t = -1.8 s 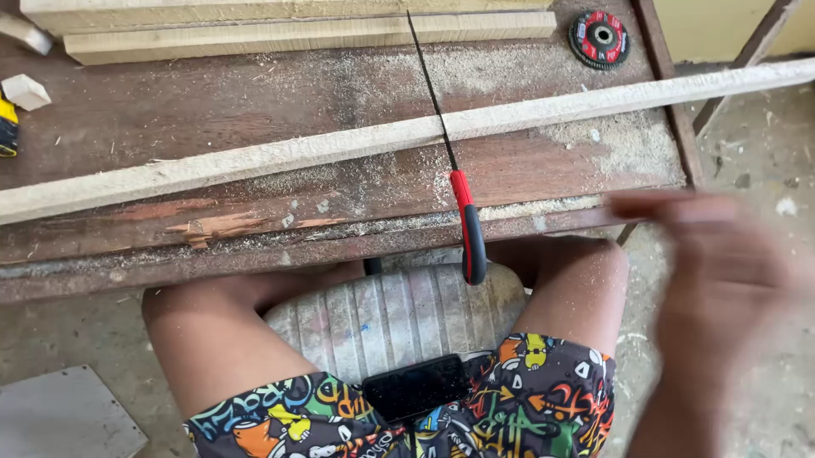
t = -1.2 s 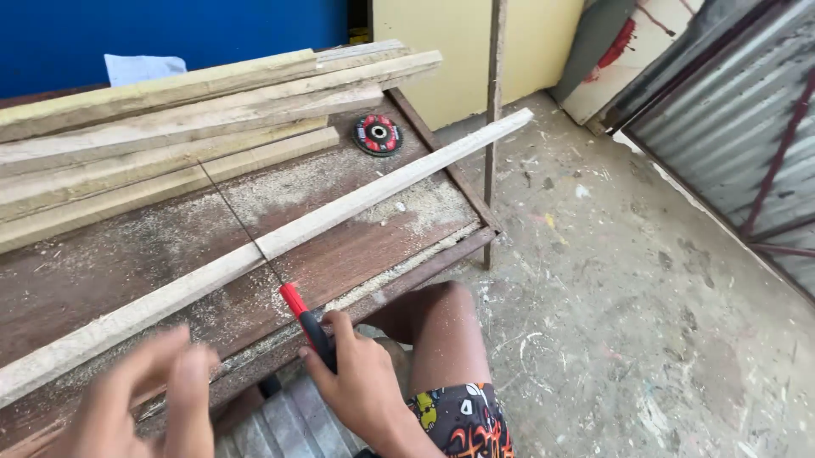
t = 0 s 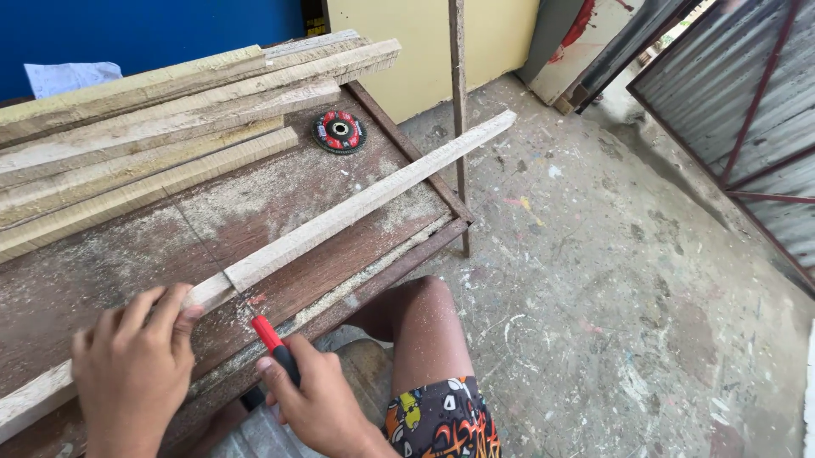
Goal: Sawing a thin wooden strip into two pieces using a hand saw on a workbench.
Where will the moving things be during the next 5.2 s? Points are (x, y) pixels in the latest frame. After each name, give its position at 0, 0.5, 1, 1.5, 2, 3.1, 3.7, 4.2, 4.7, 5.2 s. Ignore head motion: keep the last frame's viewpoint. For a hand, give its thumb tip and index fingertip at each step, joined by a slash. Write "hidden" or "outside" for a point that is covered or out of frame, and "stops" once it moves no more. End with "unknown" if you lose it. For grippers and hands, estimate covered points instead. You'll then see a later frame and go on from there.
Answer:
hand saw with red and black handle: (256, 319) (256, 318) (258, 320) (293, 380) (299, 383) hidden (275, 366) (330, 412) (257, 352) (303, 428)
long pale wooden strip: (223, 285) (241, 275) (255, 268) (234, 287) (140, 376) (132, 383) (128, 391) (112, 388) (111, 390) (102, 385)
left hand: (188, 323)/(187, 292) (190, 302)/(183, 291) (201, 306)/(186, 291) (191, 319)/(183, 302) (201, 333)/(192, 316) (201, 338)/(190, 321) (202, 345)/(197, 324) (202, 326)/(191, 316) (197, 333)/(188, 317) (196, 326)/(189, 320)
right hand: (261, 364)/(276, 374) (263, 362)/(281, 364) (265, 361)/(280, 356) (320, 430)/(331, 434) (333, 435)/(335, 437) unknown

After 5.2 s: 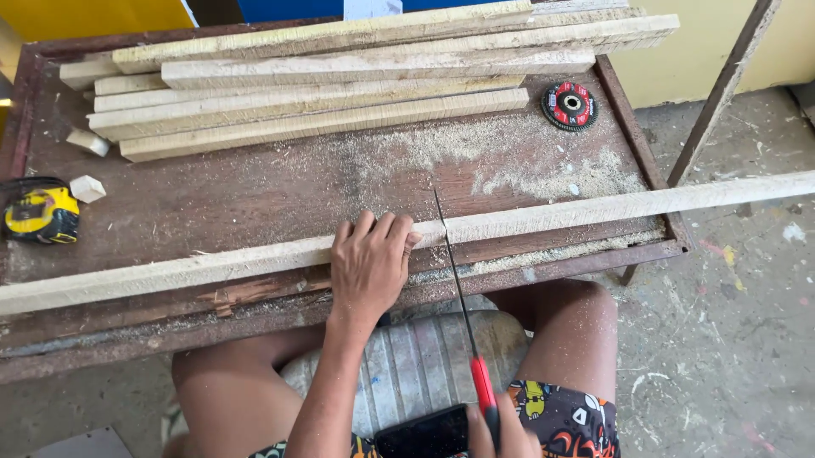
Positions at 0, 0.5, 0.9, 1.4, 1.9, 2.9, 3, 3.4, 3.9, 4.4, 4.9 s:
hand saw with red and black handle: (476, 358) (491, 390) (454, 284) (463, 290) (464, 302) (464, 310) (464, 312) (485, 376) (492, 390) (505, 378) (478, 313)
long pale wooden strip: (306, 252) (313, 255) (307, 257) (314, 259) (310, 268) (314, 270) (309, 271) (320, 267) (315, 263) (332, 254) (330, 255)
left hand: (409, 235)/(406, 229) (422, 238)/(408, 235) (411, 235)/(403, 228) (418, 243)/(409, 239) (423, 252)/(411, 243) (428, 267)/(418, 238) (418, 266)/(417, 237) (436, 267)/(420, 240) (440, 236)/(406, 261) (415, 215)/(409, 245) (416, 212)/(410, 240)
right hand: (479, 419)/(474, 409) (483, 419)/(488, 411) (449, 318)/(461, 346) (457, 336)/(469, 360) (460, 351)/(467, 374) (459, 356)/(464, 382) (460, 361)/(467, 386) (481, 433)/outside (496, 440)/outside (509, 427)/(507, 417) (478, 347)/(475, 377)

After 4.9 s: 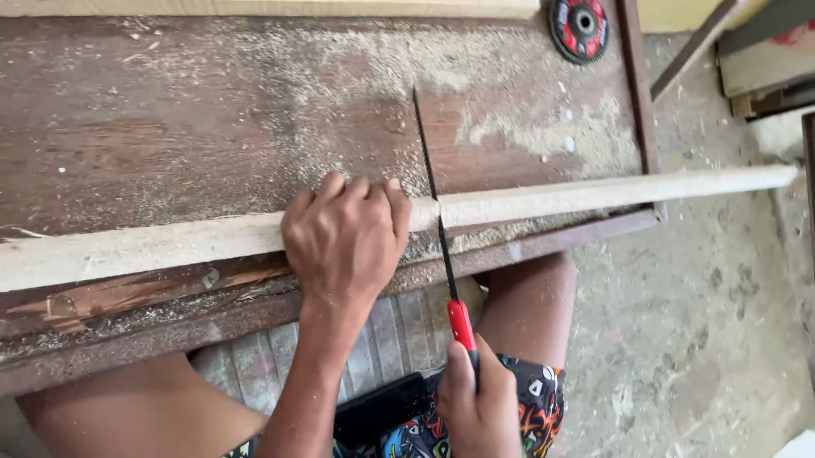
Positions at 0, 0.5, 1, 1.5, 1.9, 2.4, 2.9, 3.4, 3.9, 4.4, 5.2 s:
hand saw with red and black handle: (455, 300) (441, 237) (458, 372) (448, 310) (437, 263) (448, 276) (447, 256) (632, 92) (539, 105) (605, 81) (685, 140)
long pale wooden strip: (255, 234) (232, 266) (231, 398) (303, 319) (277, 306) (224, 437) outside hidden outside hidden hidden
shorter pale wooden strip: hidden hidden hidden hidden hidden hidden hidden (707, 210) (680, 162) outside (765, 261)
left hand: (393, 176)/(376, 210) (397, 189)/(382, 223) (388, 176)/(375, 232) (390, 184)/(371, 230) (382, 199)/(367, 240) (386, 197)/(360, 249) (384, 188)/(365, 226) (398, 120)/(362, 154) (410, 164)/(373, 199) (416, 121)/(370, 207) (384, 126)/(326, 163)
right hand: (456, 345)/(450, 378) (440, 280)/(431, 313) (460, 431)/(449, 441) (448, 356)/(443, 384) (439, 306)/(439, 342) (445, 326)/(437, 346) (440, 307)/(428, 337) (564, 171)/(638, 133) (525, 191)/(562, 155) (623, 154)/(667, 119) (721, 200)/(712, 208)

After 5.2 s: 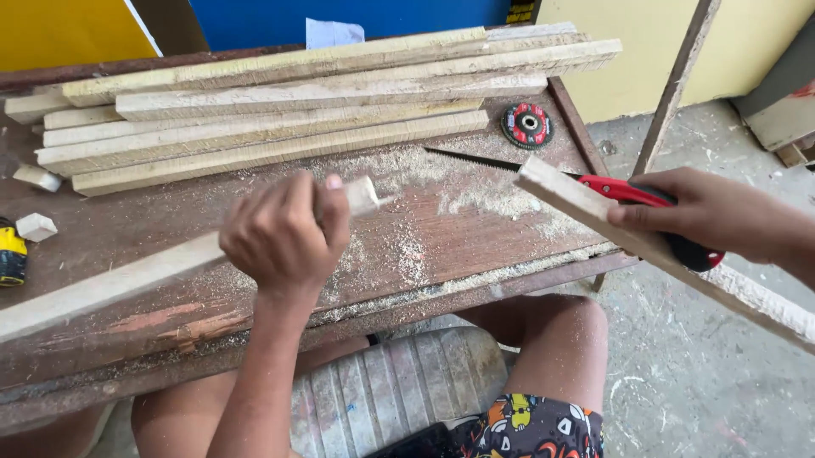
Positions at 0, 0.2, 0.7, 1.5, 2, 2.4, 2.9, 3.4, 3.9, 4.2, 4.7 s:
hand saw with red and black handle: (576, 178) (622, 114) (146, 8) (248, 121) (380, 240) (380, 256) (403, 215) (745, 227) (702, 194) (690, 195) (695, 192)
long pale wooden strip: (178, 261) (161, 305) (184, 272) (190, 271) (114, 282) stops
shorter pale wooden strip: (669, 254) (694, 174) (389, 22) (357, 98) (502, 237) (483, 258) (488, 267) (439, 256) (416, 244) (407, 247) (407, 244)
left hand: (331, 183)/(320, 212) (396, 250)/(355, 259) (559, 266)/(536, 243) (395, 266)/(389, 242) (343, 246)/(292, 243) (276, 263)/(224, 282) (318, 253)/(300, 204) (265, 276)/(246, 242) (222, 274)/(212, 239) (234, 287)/(212, 243) (238, 284)/(220, 242)
right hand: (610, 213)/(622, 223) (640, 170)/(687, 160) (256, 58)/(243, 25) (307, 115)/(303, 116) (432, 233)/(430, 231) (431, 249)/(432, 252) (423, 240)/(443, 226) (703, 253)/(698, 255) (657, 229)/(671, 239) (644, 227)/(664, 237) (641, 222)/(666, 235)

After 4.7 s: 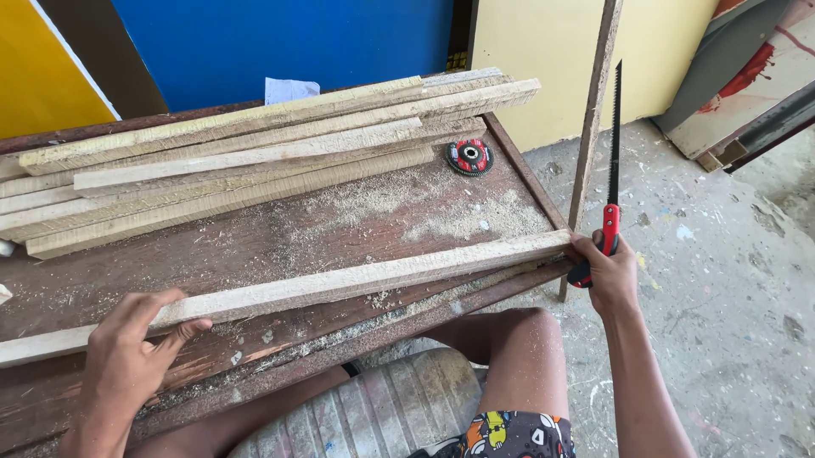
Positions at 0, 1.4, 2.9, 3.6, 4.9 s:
hand saw with red and black handle: (613, 205) (641, 202) (744, 186) (739, 183) (381, 381)
long pale wooden strip: (57, 342) (57, 342) (303, 310) (274, 319) (78, 377)
shorter pale wooden strip: (367, 277) (390, 271) (539, 249) (527, 252) (484, 265)
left hand: (202, 334)/(182, 294) (222, 329)/(200, 297) (412, 310)/(385, 282) (370, 316)/(377, 278) (331, 328)/(324, 305)
right hand: (574, 235)/(596, 245) (601, 230)/(618, 237) (695, 207)/(717, 214) (696, 208)/(712, 212) (384, 430)/(383, 436)

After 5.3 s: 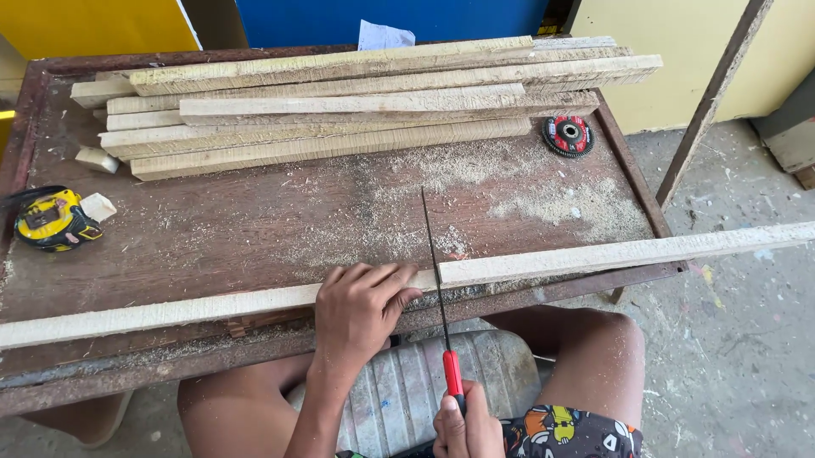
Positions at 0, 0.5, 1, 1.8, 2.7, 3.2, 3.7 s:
hand saw with red and black handle: (450, 351) (448, 349) (446, 324) (443, 325) (442, 324) (441, 311) hidden
right hand: (447, 392)/(441, 398) (447, 392)/(442, 397) (446, 365)/(442, 380) (442, 369)/(438, 380) (438, 377)/(439, 382) (437, 368)/(444, 363) unknown

